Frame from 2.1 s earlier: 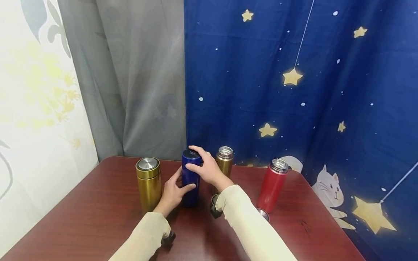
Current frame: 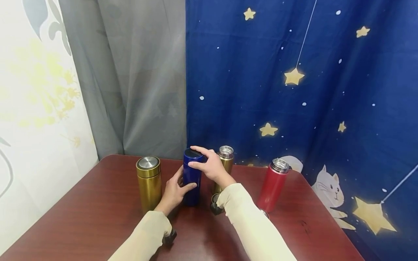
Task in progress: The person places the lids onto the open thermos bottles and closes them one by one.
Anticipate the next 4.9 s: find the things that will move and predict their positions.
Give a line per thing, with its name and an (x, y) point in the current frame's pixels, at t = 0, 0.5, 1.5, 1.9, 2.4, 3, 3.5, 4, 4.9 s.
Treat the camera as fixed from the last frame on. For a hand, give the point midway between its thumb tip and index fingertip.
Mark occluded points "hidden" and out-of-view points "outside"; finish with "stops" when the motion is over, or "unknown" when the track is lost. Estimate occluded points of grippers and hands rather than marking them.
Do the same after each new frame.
right hand: (186, 156) (184, 155) (186, 156) (184, 155) (183, 153) (185, 156) (185, 155) (190, 155) (204, 180)

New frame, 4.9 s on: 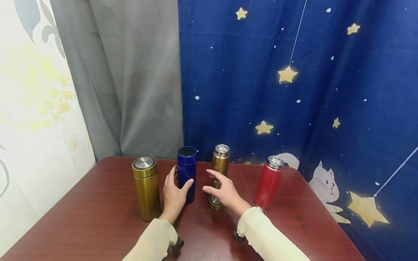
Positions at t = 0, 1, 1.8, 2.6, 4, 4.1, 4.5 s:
gold thermos lid with silver top: (216, 203) (216, 201) (217, 201) (218, 202) (220, 202) (221, 201) (227, 192)
left hand: (180, 172) (188, 180) (206, 182) (212, 170) (216, 162) stops
right hand: (201, 179) (208, 193) (207, 201) (211, 203) (215, 203) (215, 202) (221, 192)

